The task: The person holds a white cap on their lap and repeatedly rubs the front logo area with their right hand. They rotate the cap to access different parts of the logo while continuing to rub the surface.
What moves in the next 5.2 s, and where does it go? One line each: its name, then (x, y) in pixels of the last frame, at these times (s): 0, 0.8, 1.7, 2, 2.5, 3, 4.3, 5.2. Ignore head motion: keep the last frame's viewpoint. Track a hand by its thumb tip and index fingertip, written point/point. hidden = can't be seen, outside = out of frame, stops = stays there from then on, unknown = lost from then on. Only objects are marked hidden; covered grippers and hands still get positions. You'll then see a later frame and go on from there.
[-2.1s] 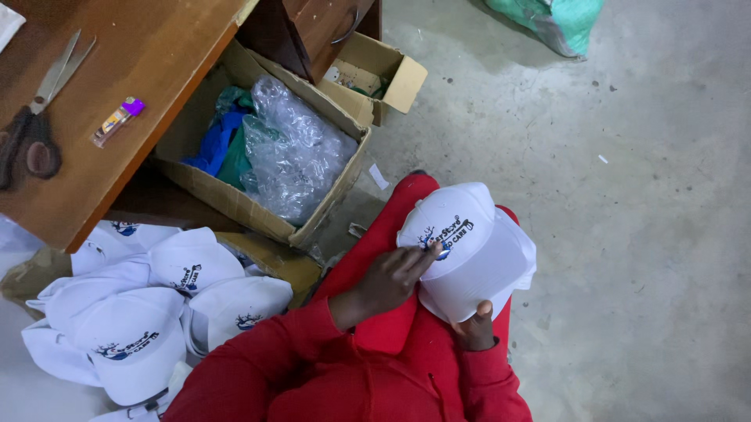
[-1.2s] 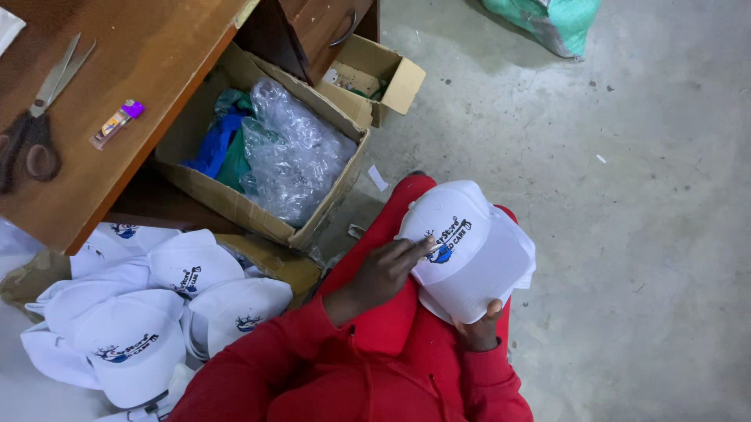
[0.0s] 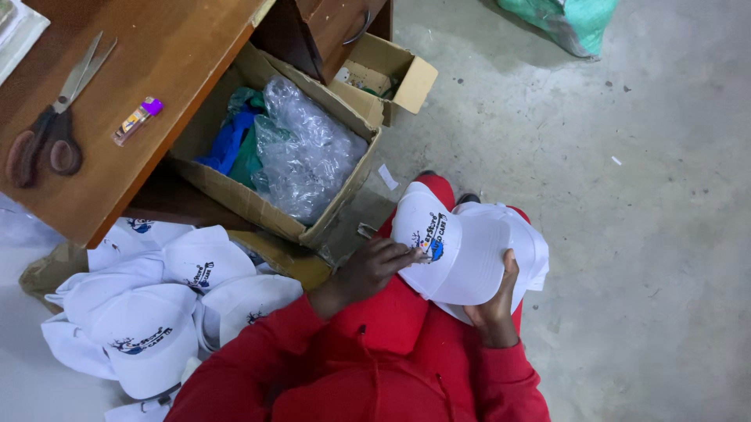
small thread snips: (415, 257) (411, 253) (403, 243) stops
left hand: (404, 269)/(420, 261) (401, 270)/(418, 259) (390, 254)/(410, 253) (389, 254)/(411, 252) (393, 255)/(415, 256) (392, 252)/(411, 255) (391, 256)/(412, 251) (394, 259)/(417, 254)
right hand: (522, 253)/(476, 236) (517, 259)/(476, 236) (513, 259)/(471, 241) (514, 262)/(467, 244) (512, 264)/(465, 243) (507, 258)/(458, 246) (508, 258)/(465, 244) (507, 260)/(464, 242)

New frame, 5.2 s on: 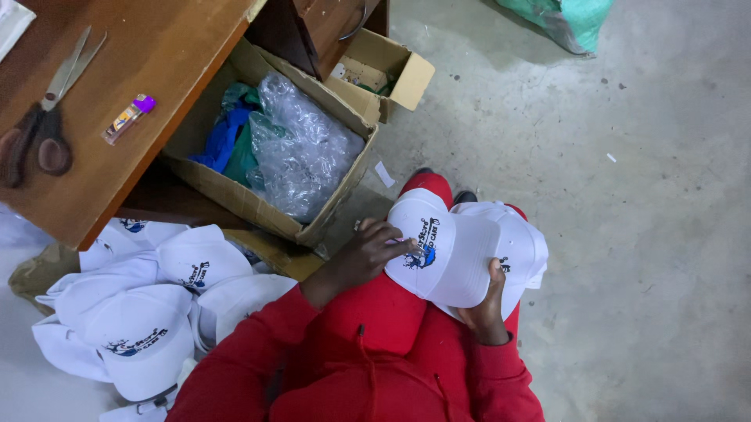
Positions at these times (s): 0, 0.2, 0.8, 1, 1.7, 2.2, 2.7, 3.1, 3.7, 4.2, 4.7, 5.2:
right hand: (507, 260)/(463, 242) (510, 263)/(466, 242) (508, 263)/(466, 248) (503, 271)/(462, 254) (497, 277)/(464, 251) (482, 281)/(456, 242) (489, 266)/(451, 247) (496, 268)/(451, 252) (493, 270)/(449, 253) (491, 271)/(453, 253) (488, 276)/(462, 240) (480, 278)/(466, 231)

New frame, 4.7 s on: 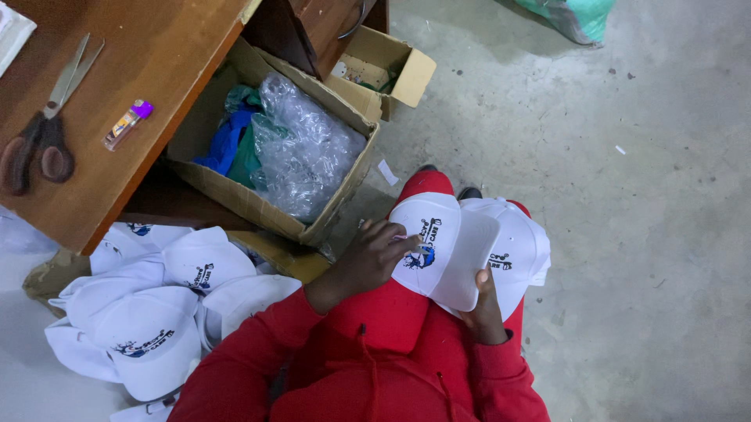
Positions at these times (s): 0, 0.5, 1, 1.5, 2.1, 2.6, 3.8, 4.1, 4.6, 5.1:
right hand: (486, 274)/(461, 237) (479, 275)/(465, 227) (478, 274)/(454, 235) (477, 280)/(453, 234) (497, 268)/(461, 243) (498, 266)/(461, 245) (504, 267)/(466, 252) (504, 266)/(467, 254) (508, 268)/(468, 250) (505, 266)/(467, 247)

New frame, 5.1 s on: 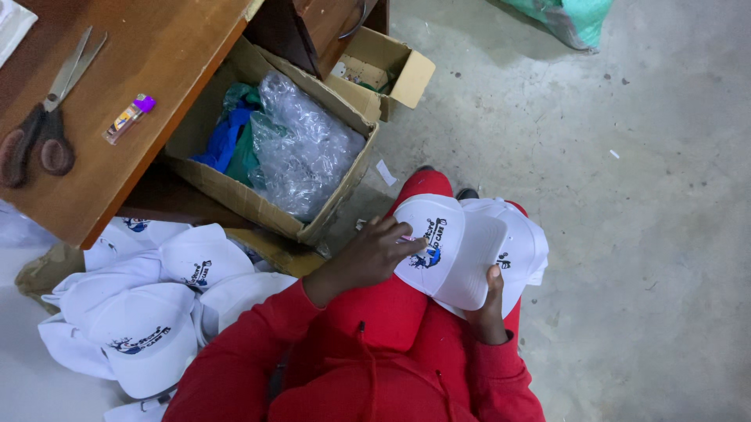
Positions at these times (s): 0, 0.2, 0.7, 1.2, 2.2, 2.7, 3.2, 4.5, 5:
small thread snips: (412, 240) (411, 240) (409, 241) (410, 241) (410, 240) (411, 240) (408, 242) (420, 329) (412, 254)
left hand: (409, 256)/(423, 254) (408, 256)/(420, 255) (402, 257)/(419, 253) (402, 258)/(421, 252) (405, 256)/(420, 253) (405, 258)/(422, 253) (400, 258)/(416, 255) (430, 359)/(459, 369) (410, 255)/(433, 234)
right hand: (505, 264)/(466, 246) (507, 266)/(471, 251) (505, 268)/(468, 248) (504, 264)/(465, 246) (506, 265)/(468, 246) (507, 266)/(468, 248) (513, 270)/(472, 249) (501, 274)/(470, 245) (491, 277)/(473, 248)

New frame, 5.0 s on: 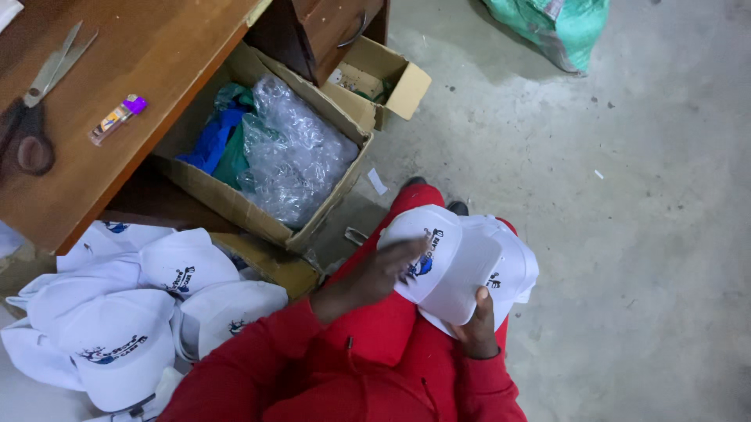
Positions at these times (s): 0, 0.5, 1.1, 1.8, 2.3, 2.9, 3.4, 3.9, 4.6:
small thread snips: (406, 270) (413, 267) (414, 263) (415, 262) (417, 264) (419, 262) (389, 264) (395, 262) (377, 251)
left hand: (403, 270)/(428, 251) (417, 285)/(426, 251) (412, 274)/(424, 266) (412, 276)/(426, 266) (413, 277)/(426, 265) (410, 273)/(425, 264) (389, 278)/(398, 266) (393, 273)/(403, 266) (400, 285)/(395, 242)
right hand: (483, 297)/(466, 265) (483, 292)/(456, 262) (482, 292)/(460, 252) (481, 290)/(463, 252) (485, 289)/(457, 258) (490, 298)/(439, 288) (491, 289)/(440, 274) (507, 294)/(458, 271) (516, 307)/(479, 267)

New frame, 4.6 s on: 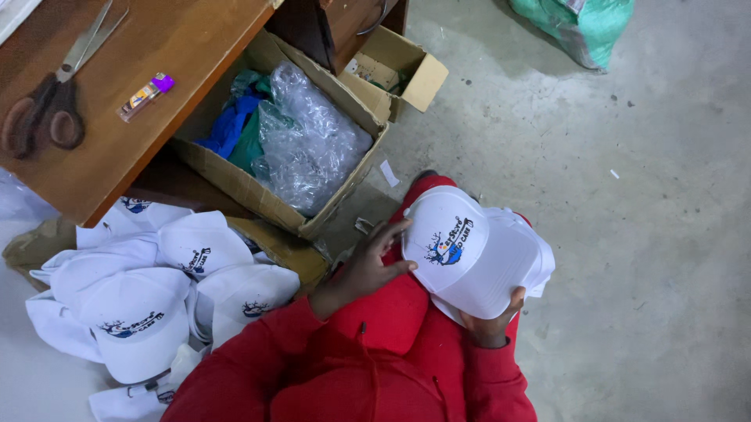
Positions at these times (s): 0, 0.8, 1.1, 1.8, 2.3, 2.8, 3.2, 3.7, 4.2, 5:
white cap with embroidered logo: (467, 251) (473, 251) (474, 250) (473, 250) (485, 250) stops
small thread snips: (393, 238) (395, 221) (425, 253) (433, 254) (421, 234) (432, 251) (434, 251) stops
left hand: (415, 273)/(412, 230) (409, 243)/(408, 244) (418, 263)/(434, 237) (437, 268)/(436, 271) (427, 263)/(428, 229) (425, 270)/(431, 249) (429, 270)/(433, 251) stops
right hand: (530, 299)/(493, 259) (531, 303)/(502, 259) (525, 304)/(499, 262) (531, 299)/(498, 259) (534, 294)/(501, 253) (542, 311)/(514, 273) (549, 313)/(522, 274) (557, 316)/(530, 274) (559, 319)/(532, 278) (551, 293)/(522, 249)

